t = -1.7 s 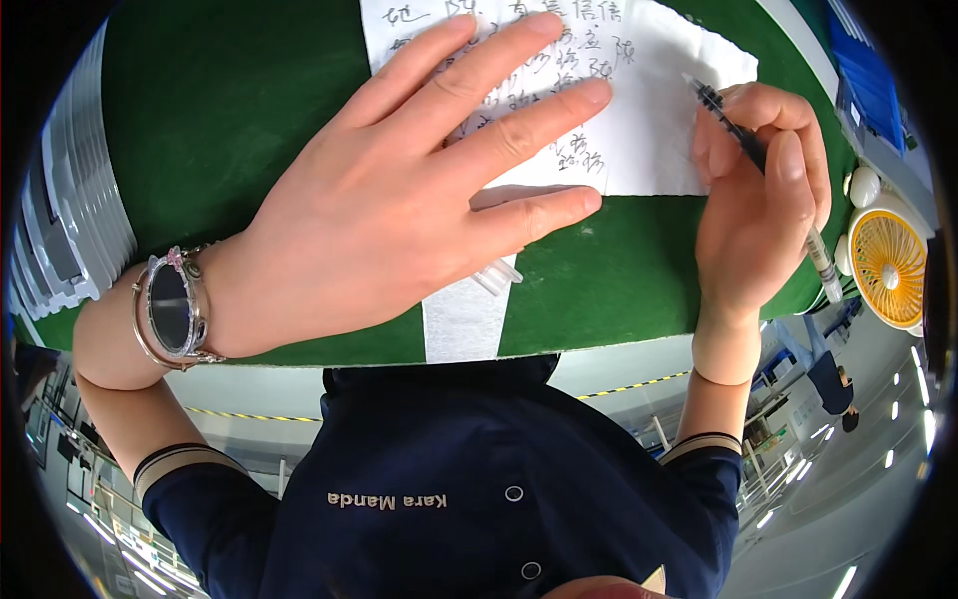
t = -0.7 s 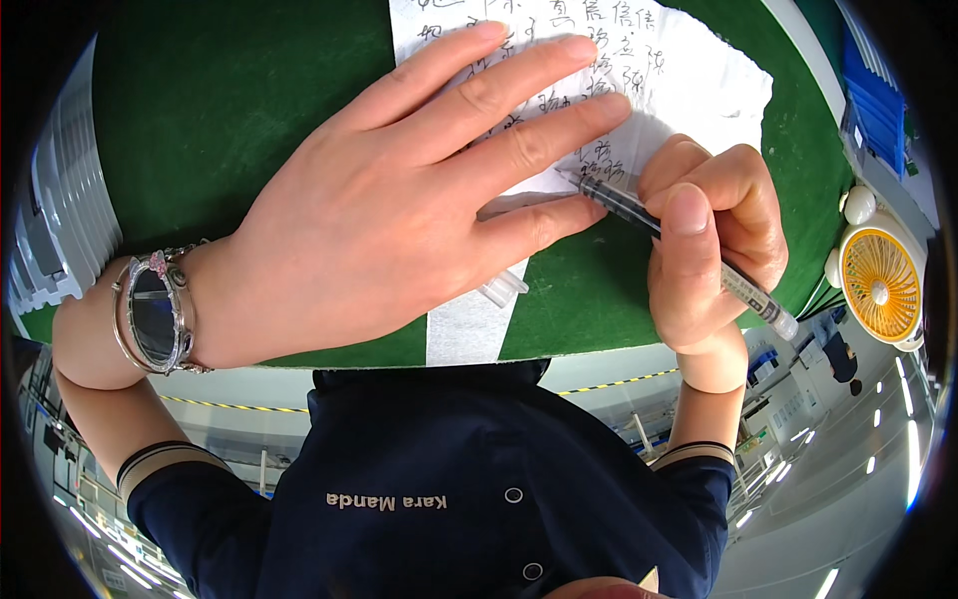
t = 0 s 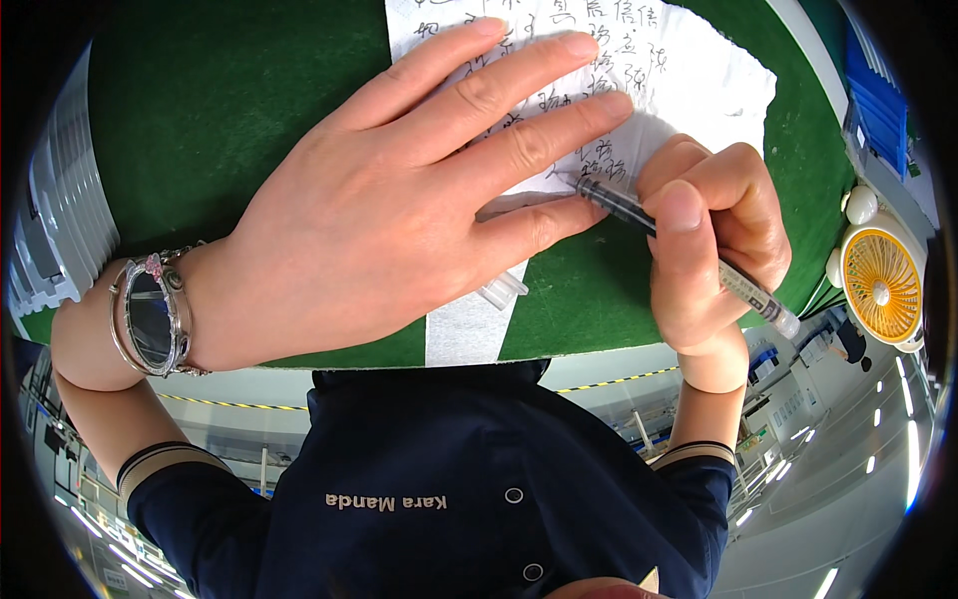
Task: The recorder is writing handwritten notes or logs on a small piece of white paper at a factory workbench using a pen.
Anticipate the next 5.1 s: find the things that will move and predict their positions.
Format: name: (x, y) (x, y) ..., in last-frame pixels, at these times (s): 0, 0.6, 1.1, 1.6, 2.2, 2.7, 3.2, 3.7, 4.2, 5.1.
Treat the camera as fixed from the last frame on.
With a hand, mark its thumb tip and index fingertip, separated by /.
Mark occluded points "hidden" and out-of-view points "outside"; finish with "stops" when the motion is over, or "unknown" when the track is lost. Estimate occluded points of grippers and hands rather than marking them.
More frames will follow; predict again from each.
black gel pen: (683, 252) (690, 244) (690, 246) (694, 251) (795, 223) (792, 235) (747, 212) (745, 221) (756, 212) (753, 215)
right hand: (668, 187)/(678, 219) (683, 181)/(687, 212) (682, 180)/(686, 212) (683, 180)/(691, 221) (876, 238)/(782, 156) (820, 186)/(754, 161) (726, 133)/(725, 173) (722, 138)/(724, 183) (733, 139)/(729, 176) (734, 137)/(730, 185)

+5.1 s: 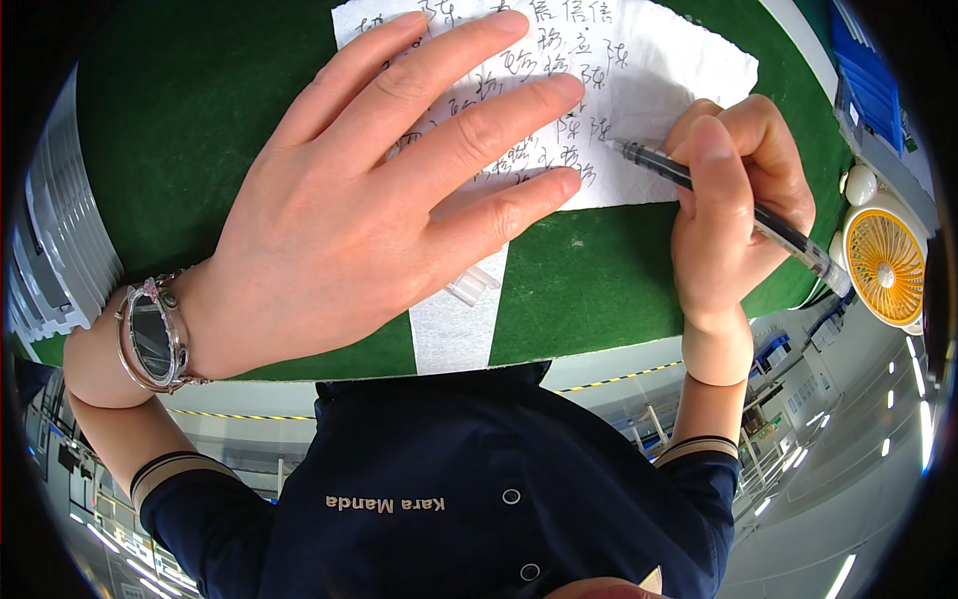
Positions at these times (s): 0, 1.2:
black gel pen: (733, 205) (779, 247)
white paper with handwriting: (543, 105) (532, 166)
pen with clear cap: (473, 285) (472, 381)
left hand: (399, 163)/(517, 158) (514, 323)/(552, 241)
right hand: (707, 124)/(708, 175) (849, 247)/(738, 189)

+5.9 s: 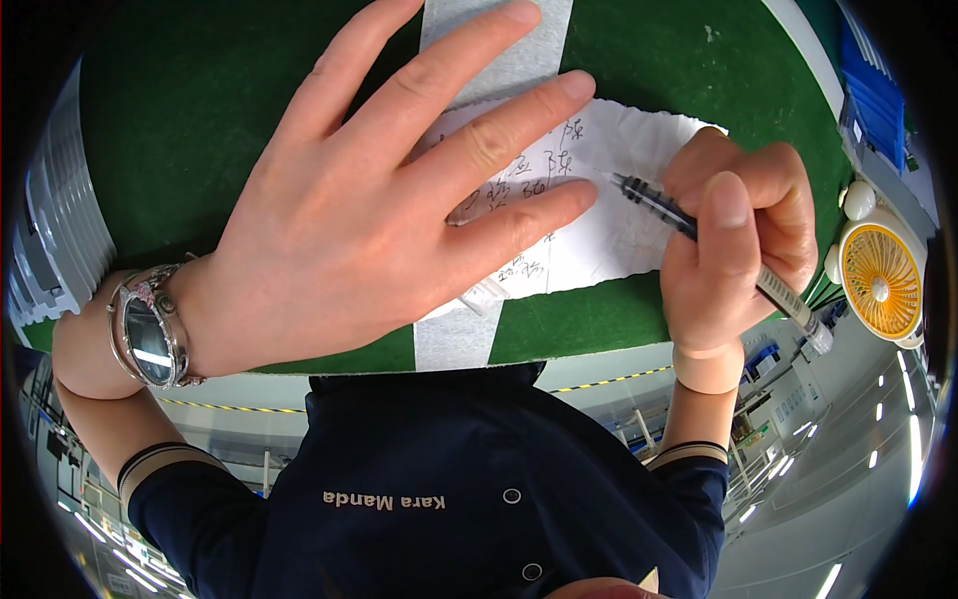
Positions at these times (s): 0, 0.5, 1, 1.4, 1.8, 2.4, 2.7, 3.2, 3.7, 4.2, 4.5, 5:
black gel pen: (723, 255) (692, 263) (679, 260) (685, 268) (698, 263) (700, 261) (700, 263) (704, 264) (795, 245) (775, 298) (751, 299) (666, 277)
white paper with handwriting: hidden (548, 199) (547, 197) (547, 199) (548, 198) (547, 198) (547, 197) (549, 200) (545, 193) (533, 200) stops
right hand: (716, 175)/(714, 214) (652, 191)/(669, 221) (639, 189)/(660, 215) (637, 195)/(658, 223) (658, 189)/(672, 221) (658, 180)/(678, 221) (654, 184)/(676, 226) (675, 181)/(687, 224) (872, 253)/(784, 192) (842, 384)/(720, 248) (821, 391)/(695, 242) (652, 234)/(649, 226)

